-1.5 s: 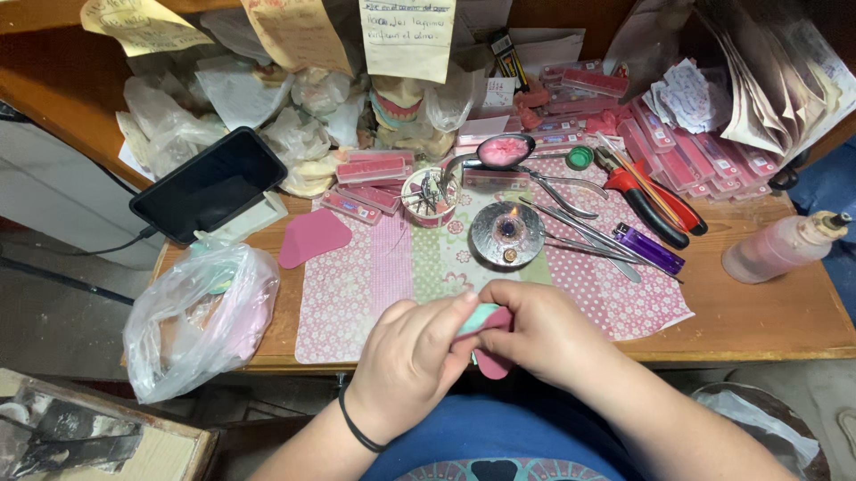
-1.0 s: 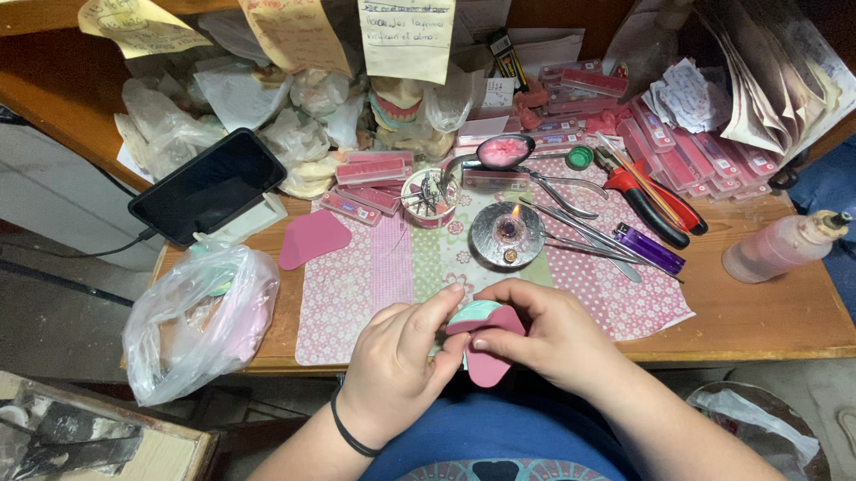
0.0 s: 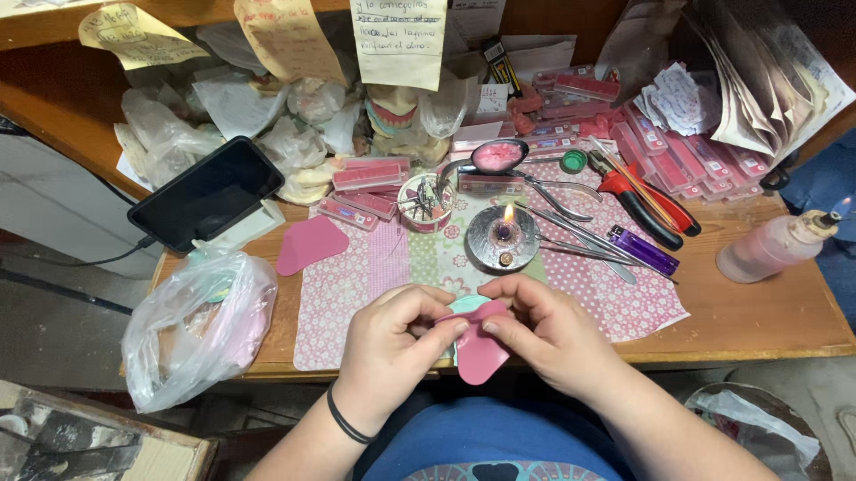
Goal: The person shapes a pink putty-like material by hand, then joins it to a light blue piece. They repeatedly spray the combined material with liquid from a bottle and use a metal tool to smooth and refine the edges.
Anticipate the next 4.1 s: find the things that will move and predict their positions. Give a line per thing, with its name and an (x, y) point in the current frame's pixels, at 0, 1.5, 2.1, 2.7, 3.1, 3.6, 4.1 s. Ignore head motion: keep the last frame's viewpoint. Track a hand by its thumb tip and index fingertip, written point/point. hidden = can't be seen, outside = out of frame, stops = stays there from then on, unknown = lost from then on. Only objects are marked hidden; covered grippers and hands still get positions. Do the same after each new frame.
pink wax sheet on light blue dental cast: (479, 337) (483, 312) (469, 315) (464, 312) (463, 311) (444, 291) (442, 272)
left hand: (461, 326)/(447, 325) (468, 346)/(482, 330) (468, 358)/(468, 326) (438, 307)/(432, 276) (462, 317)/(453, 310) (439, 283)/(447, 260) (432, 269)/(447, 248)
right hand: (485, 323)/(480, 298) (488, 294)/(487, 278) (498, 371)/(487, 297) (483, 332)/(468, 317) (478, 333)/(469, 322) (566, 330)/(563, 305) (734, 262)/(732, 264)

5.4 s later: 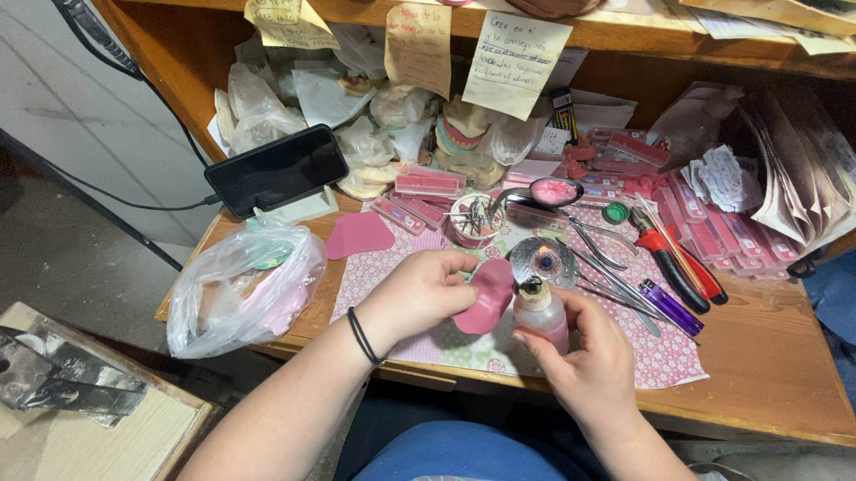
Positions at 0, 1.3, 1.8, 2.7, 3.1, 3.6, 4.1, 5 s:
pink wax sheet on light blue dental cast: (486, 297) (481, 282) (481, 297) (511, 316) (525, 316) (544, 311) (548, 325) (560, 323)
plastic squeeze torch bottle with pink liquid: (540, 318) (533, 297) (680, 319) (784, 322) stops
left hand: (469, 297)/(495, 283) (469, 284)/(497, 267) (475, 292)/(488, 272) (499, 306)/(515, 301) (519, 303)/(524, 294) (547, 317)/(562, 307) (540, 341)/(552, 308) (556, 353)/(580, 334)
right hand: (521, 336)/(550, 298) (513, 319)/(541, 277) (642, 328)/(683, 295) (530, 320)/(544, 279) (533, 306)/(534, 295) (565, 295)/(563, 289) (560, 346)/(565, 305) (564, 360)/(579, 339)

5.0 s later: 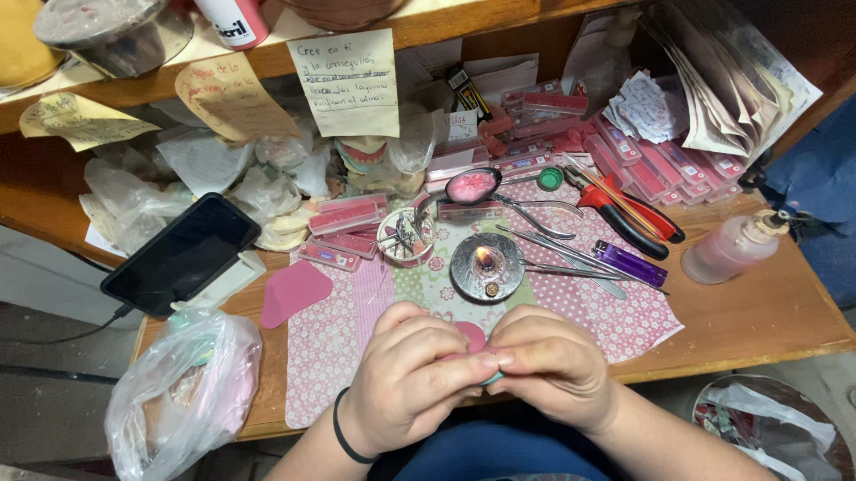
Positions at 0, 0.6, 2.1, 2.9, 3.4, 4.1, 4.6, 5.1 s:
pink wax sheet on light blue dental cast: (476, 350) (465, 359) (457, 334) (457, 320) (459, 316) (436, 312) (438, 316) (429, 333)
plastic squeeze torch bottle with pink liquid: (730, 249) (730, 249) (730, 249) (735, 246) (547, 331) (520, 345) (516, 359) (500, 358)
left hand: (477, 387)/(496, 359) (483, 394)/(500, 395) (456, 330)/(427, 283) (449, 332)/(433, 281) (455, 333)/(428, 283) (430, 325)/(408, 274) (432, 317)/(423, 293) (425, 332)/(428, 309)
right hand: (494, 385)/(499, 362) (503, 373)/(489, 363) (494, 324)/(486, 309) (691, 254)/(745, 239) (521, 370)/(552, 290) (500, 378)/(519, 317) (507, 388)/(497, 325) (501, 376)/(479, 321)

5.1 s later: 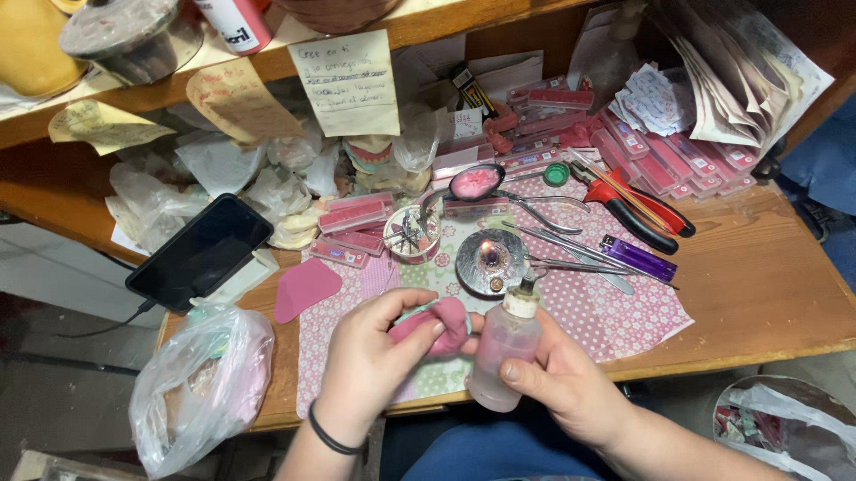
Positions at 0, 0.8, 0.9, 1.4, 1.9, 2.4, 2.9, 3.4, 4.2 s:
pink wax sheet on light blue dental cast: (436, 327) (425, 316) (428, 316) (415, 309) (423, 299) (425, 296) (426, 294) (489, 327) (539, 325)
plastic squeeze torch bottle with pink liquid: (506, 351) (498, 338) (494, 337) (504, 334) (505, 340) (512, 333) (517, 350) (718, 267) (732, 250)
left hand: (432, 326)/(436, 303) (429, 317)/(405, 298) (431, 318)/(405, 297) (412, 310)/(387, 282) (399, 305)/(391, 273) (395, 300)/(392, 272) (394, 297)/(389, 268) (487, 343)/(466, 290) (539, 336)/(522, 292)
right hand: (505, 369)/(486, 315) (480, 369)/(501, 309) (475, 372)/(496, 307) (484, 364)/(505, 304) (485, 371)/(504, 316) (496, 361)/(513, 313) (500, 376)/(514, 334) (681, 277)/(726, 240) (660, 360)/(678, 319)

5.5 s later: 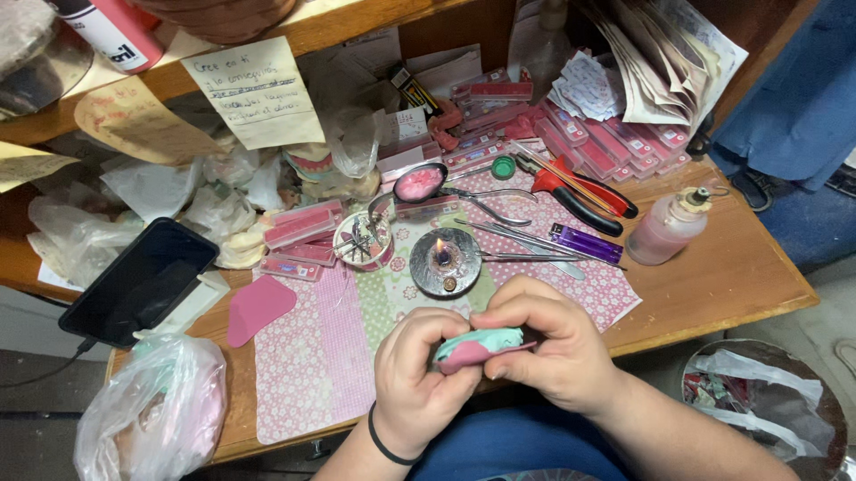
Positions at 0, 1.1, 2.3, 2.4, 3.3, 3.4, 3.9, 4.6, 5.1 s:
pink wax sheet on light blue dental cast: (477, 349) (462, 358) (444, 346) (447, 349) (462, 354) (452, 349) (449, 351) (463, 360) (480, 353)
left hand: (486, 358)/(462, 332) (468, 364)/(450, 338) (456, 345)/(438, 322) (458, 346)/(439, 337) (455, 345)/(451, 327) (447, 344)/(436, 314) (432, 343)/(422, 318) (463, 355)/(459, 325) (477, 357)/(456, 287)
right hand: (491, 371)/(477, 323) (491, 365)/(464, 336) (477, 355)/(469, 331) (476, 359)/(468, 335) (478, 353)/(460, 325) (483, 361)/(462, 309) (470, 378)/(456, 320) (482, 358)/(475, 325) (542, 358)/(604, 243)

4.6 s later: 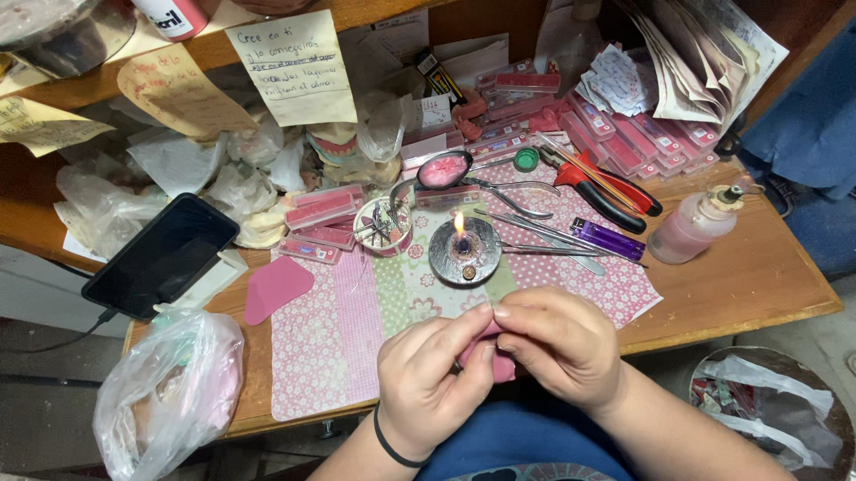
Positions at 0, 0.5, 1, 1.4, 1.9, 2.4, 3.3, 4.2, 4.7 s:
pink wax sheet on light blue dental cast: (487, 345) (500, 340) (436, 299) (434, 296) (437, 297) (457, 311) (479, 346) (485, 340) (483, 338)
plastic squeeze torch bottle with pink liquid: (693, 224) (693, 224) (680, 243) (509, 302) (511, 304) (675, 230) (697, 223) stops
left hand: (487, 339)/(485, 309) (498, 343)/(478, 274) (445, 317)/(393, 256) (450, 314)/(386, 257) (455, 316)/(386, 256) (454, 316)/(422, 267) (482, 337)/(484, 307) (482, 340)/(462, 298) (480, 338)/(477, 309)
right hand: (505, 344)/(500, 311) (565, 347)/(633, 236) (635, 248)/(698, 215) (483, 337)/(511, 268) (485, 336)/(513, 274) (638, 241)/(685, 207) (504, 330)/(493, 313) (568, 299)/(547, 282) (533, 292)/(491, 265)

